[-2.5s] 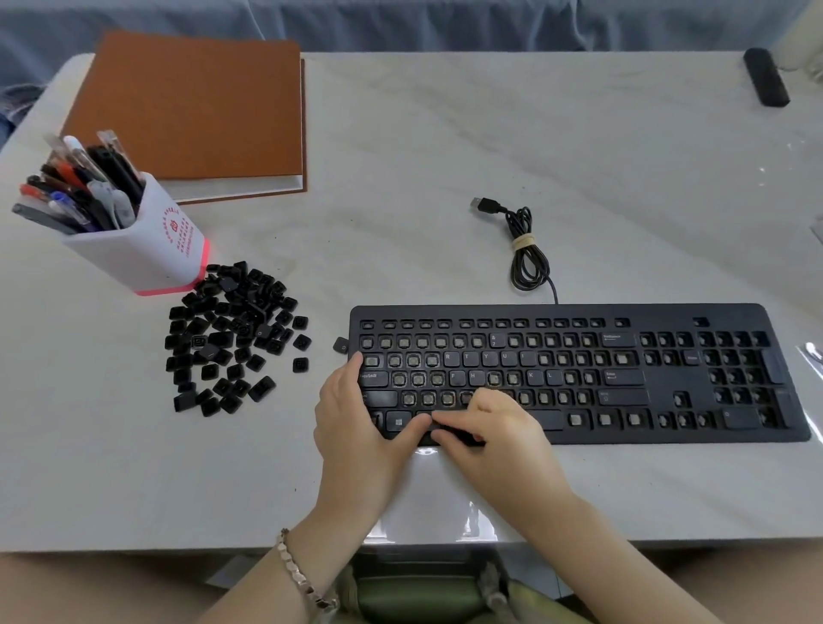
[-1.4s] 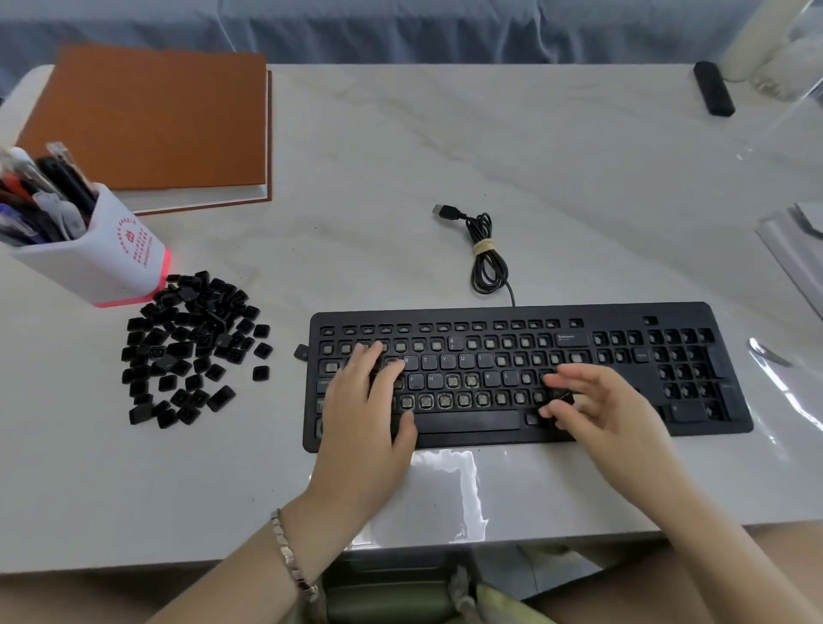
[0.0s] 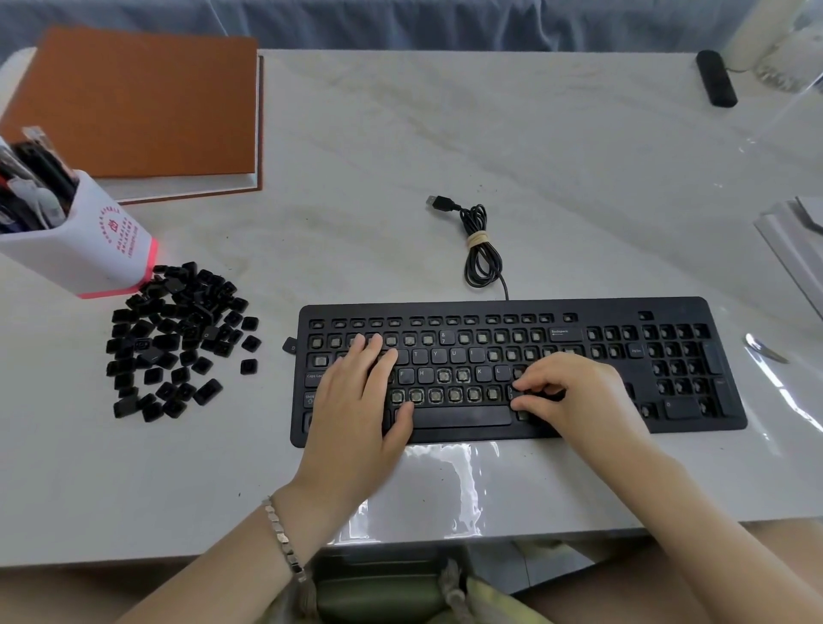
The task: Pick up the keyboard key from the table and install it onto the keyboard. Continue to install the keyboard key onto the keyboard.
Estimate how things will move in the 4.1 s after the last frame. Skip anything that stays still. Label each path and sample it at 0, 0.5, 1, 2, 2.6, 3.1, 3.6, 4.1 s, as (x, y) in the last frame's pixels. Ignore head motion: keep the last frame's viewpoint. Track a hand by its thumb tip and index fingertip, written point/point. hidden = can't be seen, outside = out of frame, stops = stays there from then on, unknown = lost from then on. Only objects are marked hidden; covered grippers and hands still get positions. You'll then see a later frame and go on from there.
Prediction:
wide black Tab keycap: (207, 391) (207, 391) (207, 391) (173, 365) (269, 364) (413, 381) (485, 372) (487, 383)
small black keycap: (248, 367) (248, 367) (248, 367) (224, 346) (331, 350) (538, 388) (713, 340) (697, 346)
left hand: (408, 398)/(392, 354) (407, 397)/(393, 352) (400, 390)/(396, 349) (158, 362)/(172, 340) (285, 381)/(280, 336) (425, 392)/(437, 359) (494, 382)/(518, 363) (491, 392)/(514, 367)
right hand: (510, 400)/(508, 384) (524, 404)/(520, 389) (513, 416)/(499, 399) (224, 352)/(208, 343) (344, 364)/(319, 337) (531, 402)/(531, 371) (697, 348)/(703, 325) (680, 355)/(684, 342)

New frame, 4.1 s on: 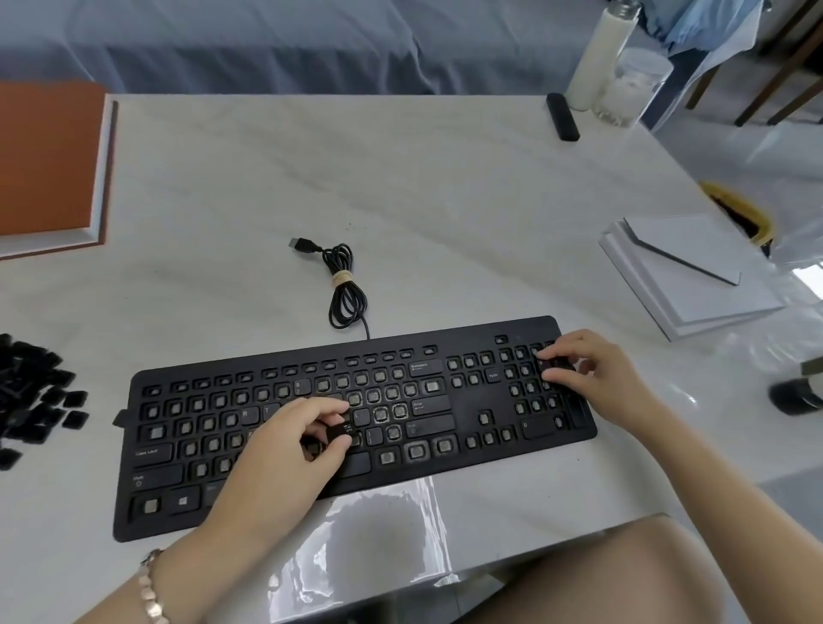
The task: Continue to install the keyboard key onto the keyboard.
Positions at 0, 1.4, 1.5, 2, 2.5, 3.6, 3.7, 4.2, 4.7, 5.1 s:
wide black Tab keycap: (338, 432) (303, 413) (267, 413) (184, 425) (154, 430) stops
small black keycap: (121, 418) (121, 418) (121, 418) (121, 418) (121, 418) (121, 418) (121, 418) (121, 418) (155, 430) (187, 441)
left hand: (347, 441)/(359, 413) (301, 414)/(297, 412) (261, 413)/(261, 413) (117, 437)/(129, 425) (108, 442)/(132, 439) (143, 422)/(140, 434) (156, 419)/(146, 439) (109, 427)/(134, 430) (101, 407)/(121, 401) (166, 449)/(155, 427)
right hand: (537, 373)/(529, 363) (332, 413)/(323, 366) (265, 421)/(258, 388) (185, 434)/(184, 412) (149, 426)/(155, 407) (148, 422)/(152, 416) (153, 428)/(155, 421) (163, 454)/(175, 448) (228, 443)/(208, 438) (209, 454)/(183, 437)

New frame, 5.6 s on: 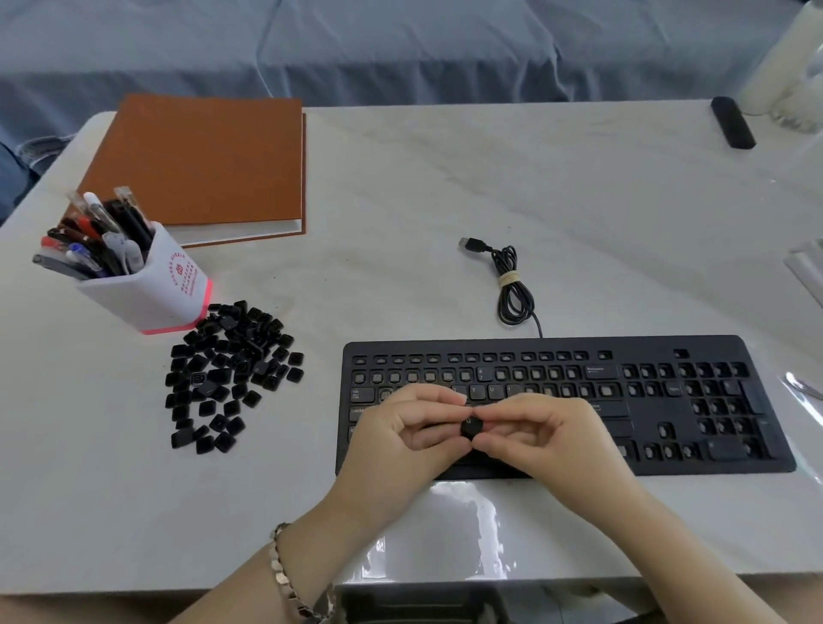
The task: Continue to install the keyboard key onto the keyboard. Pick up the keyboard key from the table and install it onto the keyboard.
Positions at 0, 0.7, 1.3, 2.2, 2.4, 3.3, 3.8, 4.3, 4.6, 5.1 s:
small black keycap: (471, 426) (499, 409) (496, 409) (482, 384) hidden hidden hidden hidden hidden hidden
small black keycap: hidden hidden hidden hidden hidden hidden (280, 384) (306, 389) (393, 394) (428, 407)
small black keycap: hidden hidden hidden hidden hidden hidden hidden (223, 404) (227, 379) (283, 393)
left hand: (464, 440)/(478, 414) (442, 442)/(447, 401) (439, 441)/(449, 403) (476, 445)/(475, 436) (456, 443)/(470, 441) (228, 413)/(230, 399) (233, 410)/(239, 401) (228, 409)/(229, 395) (245, 375)/(246, 361) (297, 396)/(304, 380)
right hand: (468, 445)/(469, 427) (489, 420)/(480, 403) (483, 420)/(476, 404) (487, 386)/(463, 370) (458, 350)/(436, 337) (242, 381)/(247, 357) (268, 374)/(264, 369) (312, 398)/(303, 397) (394, 413)/(373, 391) (427, 424)/(410, 403)

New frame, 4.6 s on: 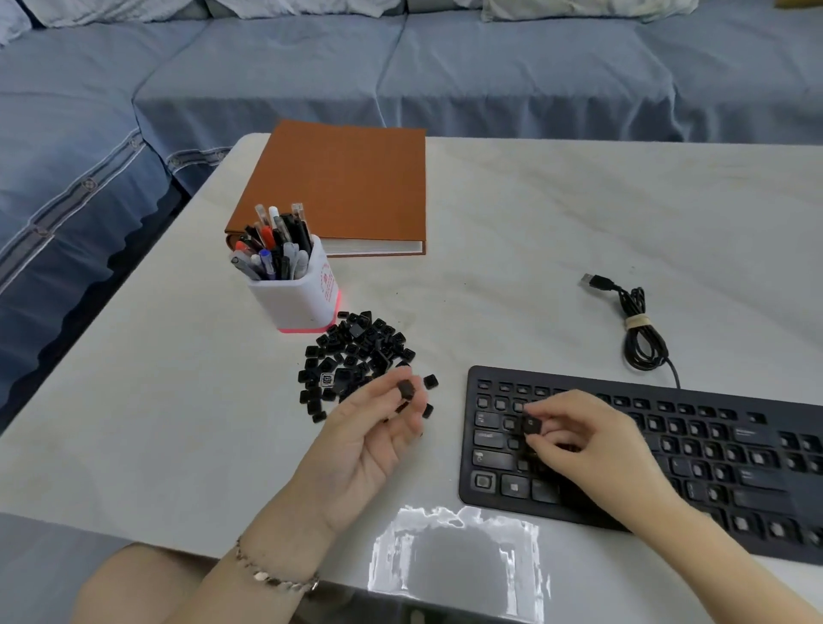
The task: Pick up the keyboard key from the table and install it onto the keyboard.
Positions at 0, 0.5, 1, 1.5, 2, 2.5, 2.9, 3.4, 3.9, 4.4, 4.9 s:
small black keycap: (531, 425) (567, 444) (522, 420) (512, 421) stops
small black keycap: (405, 389) (449, 409) (445, 443) (450, 449) (455, 451) (452, 439) (471, 437) (597, 464) (776, 477) (709, 468) (706, 468)
left hand: (422, 387)/(421, 375) (467, 415)/(464, 399) (461, 455)/(460, 434) (465, 455)/(466, 437) (469, 455)/(469, 440) (466, 451)/(466, 426) (481, 454)/(475, 430) (587, 473)/(602, 457) (578, 475)/(581, 444) stops
right hand: (525, 443)/(514, 418) (559, 460)/(552, 437) (514, 429)/(510, 410) (507, 418)/(497, 395) (509, 426)/(501, 415) (520, 426)/(512, 430) (517, 433)/(506, 423) (599, 465)/(601, 458) (750, 484)/(761, 454) (692, 476)/(699, 458) (690, 475)/(694, 459)

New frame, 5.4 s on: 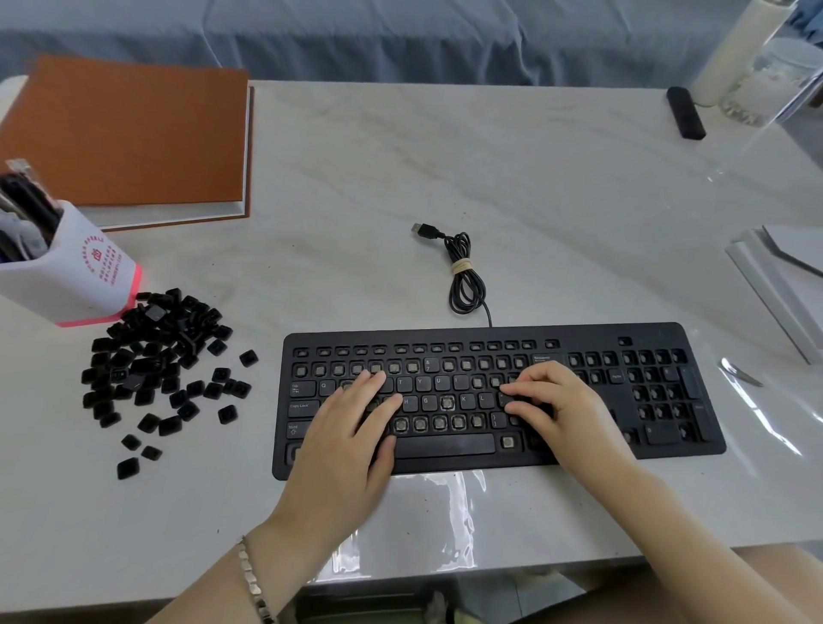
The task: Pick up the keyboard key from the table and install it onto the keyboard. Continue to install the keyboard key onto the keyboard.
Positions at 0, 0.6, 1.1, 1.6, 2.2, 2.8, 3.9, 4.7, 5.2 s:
small black keycap: hidden hidden hidden hidden hidden hidden (219, 372) (331, 392) (449, 416)
small black keycap: hidden hidden hidden hidden hidden hidden (213, 410) (280, 414) (328, 416)
left hand: (390, 432)/(398, 395) (389, 434)/(396, 397) (393, 427)/(398, 394) (392, 425)/(398, 393) (390, 434)/(398, 395) (290, 414)/(291, 377) (206, 410)/(210, 412) (243, 384)/(260, 376) (343, 422)/(337, 404)
right hand: (506, 404)/(495, 389) (509, 407)/(499, 392) (510, 413)/(500, 392) (510, 412)/(503, 395) (482, 428)/(496, 393) (405, 379)/(391, 369) (222, 363)/(211, 357) (333, 400)/(311, 377) (437, 427)/(434, 410)

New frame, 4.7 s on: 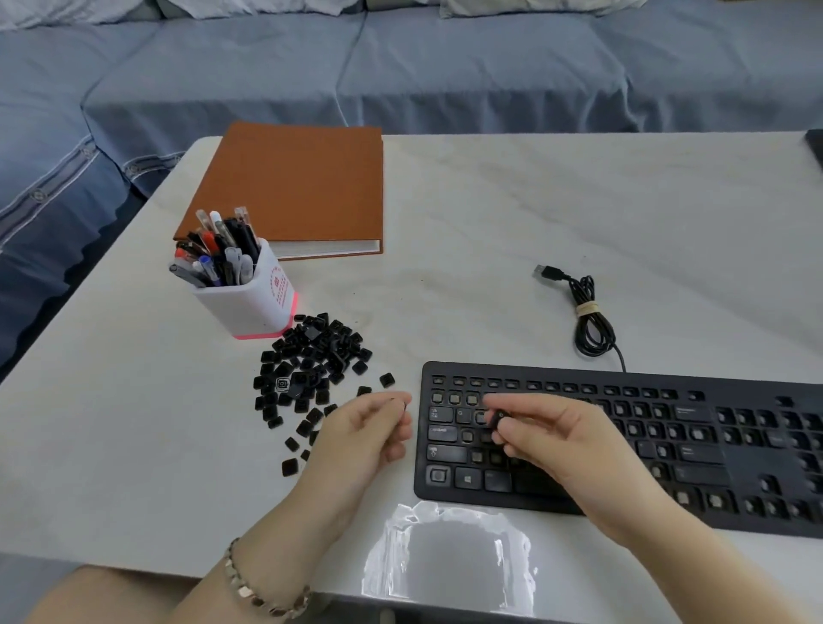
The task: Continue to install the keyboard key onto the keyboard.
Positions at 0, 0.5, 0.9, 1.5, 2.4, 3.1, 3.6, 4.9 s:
small black keycap: (496, 419) (593, 457) (638, 416) (603, 406) (600, 406) hidden hidden hidden
small black keycap: (425, 434) (475, 442) (495, 450) (494, 448) (530, 446) (587, 449) (820, 445) (822, 442)
left hand: (403, 403)/(417, 397) (488, 450)/(484, 432) (508, 458)/(506, 442) (506, 456)/(504, 440) (554, 473)/(545, 441) (585, 456)/(582, 444) (618, 451)/(605, 415) (624, 443)/(588, 401)
right hand: (494, 427)/(482, 403) (579, 467)/(578, 449) (619, 424)/(622, 403) (596, 409)/(588, 390) (610, 423)/(596, 399) (586, 470)/(569, 440) (803, 457)/(806, 440) (809, 447)/(812, 434)

